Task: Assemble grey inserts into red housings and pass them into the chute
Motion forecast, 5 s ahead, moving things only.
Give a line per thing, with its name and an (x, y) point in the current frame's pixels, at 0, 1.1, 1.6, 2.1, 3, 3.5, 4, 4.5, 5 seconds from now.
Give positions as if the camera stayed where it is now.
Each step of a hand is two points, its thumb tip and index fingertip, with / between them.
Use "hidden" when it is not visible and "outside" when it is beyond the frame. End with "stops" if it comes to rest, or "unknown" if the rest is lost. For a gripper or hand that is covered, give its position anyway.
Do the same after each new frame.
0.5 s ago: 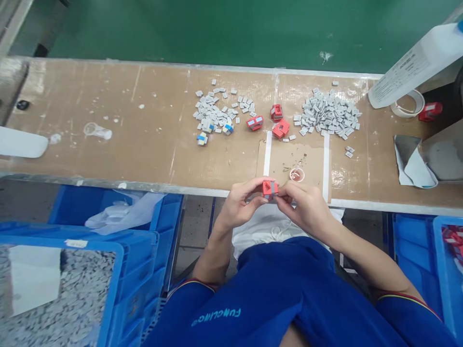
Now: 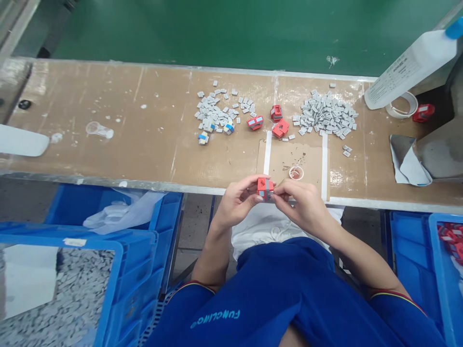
red plastic housing: (265, 187) (404, 207) hidden hidden hidden hidden hidden hidden hidden
red plastic housing: (255, 122) (255, 122) (255, 122) (253, 131) (263, 176) (269, 183) (272, 181) (275, 181) (270, 177)
thin glue applicator stick: (297, 173) (297, 173) (297, 173) (297, 173) (302, 167) (305, 171) (291, 174) (283, 175) (298, 172)
right hand: (274, 193)/(275, 201) (418, 219)/(413, 226) unknown

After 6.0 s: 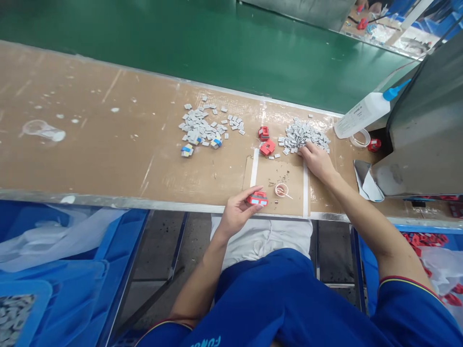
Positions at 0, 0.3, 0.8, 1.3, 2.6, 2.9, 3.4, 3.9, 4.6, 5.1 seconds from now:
red plastic housing: (258, 199) (256, 198) (258, 200) (258, 198) (257, 203) (259, 207) (257, 205) (257, 202) (249, 201) (248, 202)
small grey insert: (300, 150) (289, 172) (266, 200) (265, 198) (263, 202) (264, 205) (263, 204) (261, 201) (254, 199) (254, 200)
left hand: (263, 205)/(262, 187) (263, 206)/(259, 181) (267, 210)/(265, 189) (266, 205)/(266, 188) (261, 214)/(266, 193) (262, 217)/(269, 199) (261, 218)/(266, 196) (259, 215)/(264, 195) (251, 215)/(255, 192) (251, 214)/(255, 195)
right hand: (300, 152)/(299, 157) (293, 171)/(289, 173) (272, 197)/(266, 201) (270, 201)/(262, 206) (269, 208)/(264, 210) (269, 209)/(264, 214) (267, 210)/(263, 213) (265, 210)/(262, 213) (260, 208)/(255, 213) (257, 207)/(257, 214)

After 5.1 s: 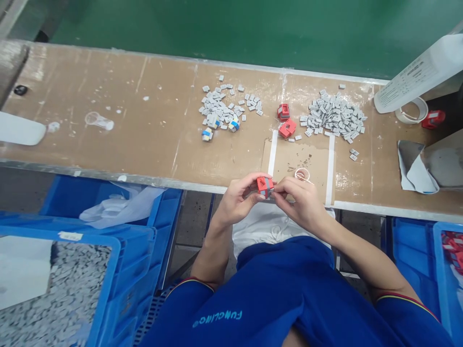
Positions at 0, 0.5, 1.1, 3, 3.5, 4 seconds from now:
red plastic housing: (265, 186) (265, 196) (259, 194) hidden hidden hidden
red plastic housing: (287, 128) (287, 128) (287, 128) (290, 121) (268, 169) (272, 179)
left hand: (268, 198)/(272, 179) (265, 200)/(277, 185) (258, 205)/(262, 187) (292, 130)/(291, 121) (263, 171)/(271, 160) (260, 168)/(279, 174)
right hand: (275, 191)/(274, 198) (276, 200)/(273, 204) (269, 209)/(266, 203) unknown

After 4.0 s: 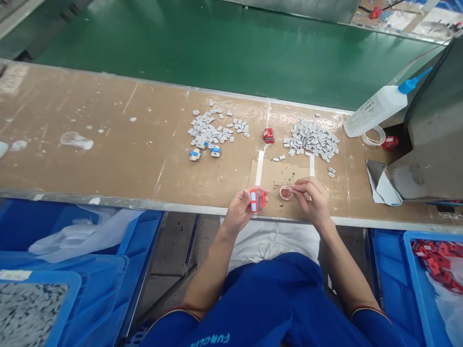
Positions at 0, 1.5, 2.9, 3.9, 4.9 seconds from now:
red plastic housing: (258, 199) (267, 199) (254, 191) (269, 208) (266, 205)
thin glue applicator stick: (290, 189) (276, 196) (292, 194) stops
left hand: (247, 188)/(265, 193) (273, 204)/(269, 195) (256, 200)/(255, 180) (275, 219)/(274, 196) (272, 215)/(273, 195)
right hand: (292, 188)/(291, 192) (281, 198)/(282, 202) (332, 174)/(325, 175) (281, 206)/(279, 208) (279, 212)/(271, 211)

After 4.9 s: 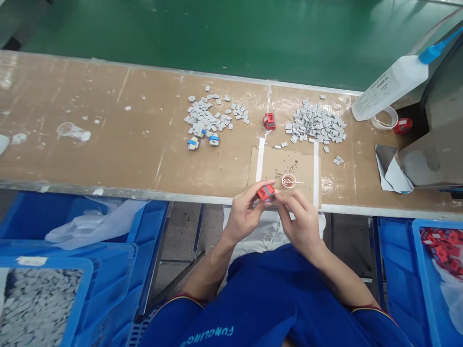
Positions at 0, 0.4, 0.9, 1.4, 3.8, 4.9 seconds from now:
red plastic housing: (269, 120) (269, 120) (269, 120) (269, 120) (269, 149) (265, 188)
left hand: (273, 203)/(274, 182) (269, 211)/(273, 186) (266, 209)/(274, 187) (265, 213)/(273, 191) (272, 155)/(267, 143) (273, 196)/(273, 184)
right hand: (281, 200)/(271, 198) (278, 201)/(272, 202) (275, 202)/(269, 202) (273, 206)/(269, 209) outside (293, 177)/(299, 184)

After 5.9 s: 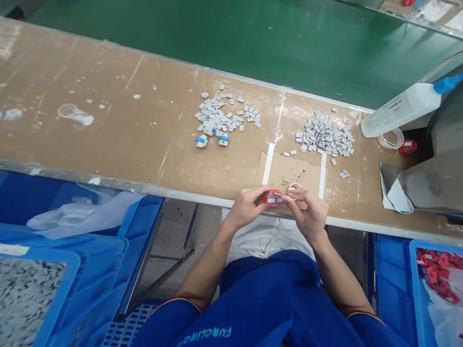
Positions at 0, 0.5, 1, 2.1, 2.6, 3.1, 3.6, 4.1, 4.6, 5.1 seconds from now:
red plastic housing: (273, 198) (272, 196) (263, 190) (263, 189) (277, 203) (277, 203) (273, 199) (269, 202) (272, 207) (279, 216)
thin glue applicator stick: (284, 196) (303, 190) (304, 196) stops
small grey insert: hidden hidden (336, 161) (326, 173) (290, 204) (287, 204) (281, 199) (278, 203) (279, 206) (285, 215)
left hand: (277, 203)/(278, 193) (275, 202)/(277, 188) (265, 199)/(269, 181) (265, 195)/(266, 178) (283, 216)/(283, 187) (283, 216)/(284, 189) (279, 208)/(282, 188) (275, 216)/(276, 187) (276, 213)/(282, 192) (280, 226)/(292, 205)
right hand: (285, 196)/(287, 201) (308, 190)/(308, 193) (337, 164)/(335, 163) (331, 176)/(327, 177) (293, 207)/(292, 208) (292, 204)/(288, 208) (286, 201)/(282, 211) (286, 209)/(278, 207) (287, 211)/(278, 216) (291, 222)/(284, 221)

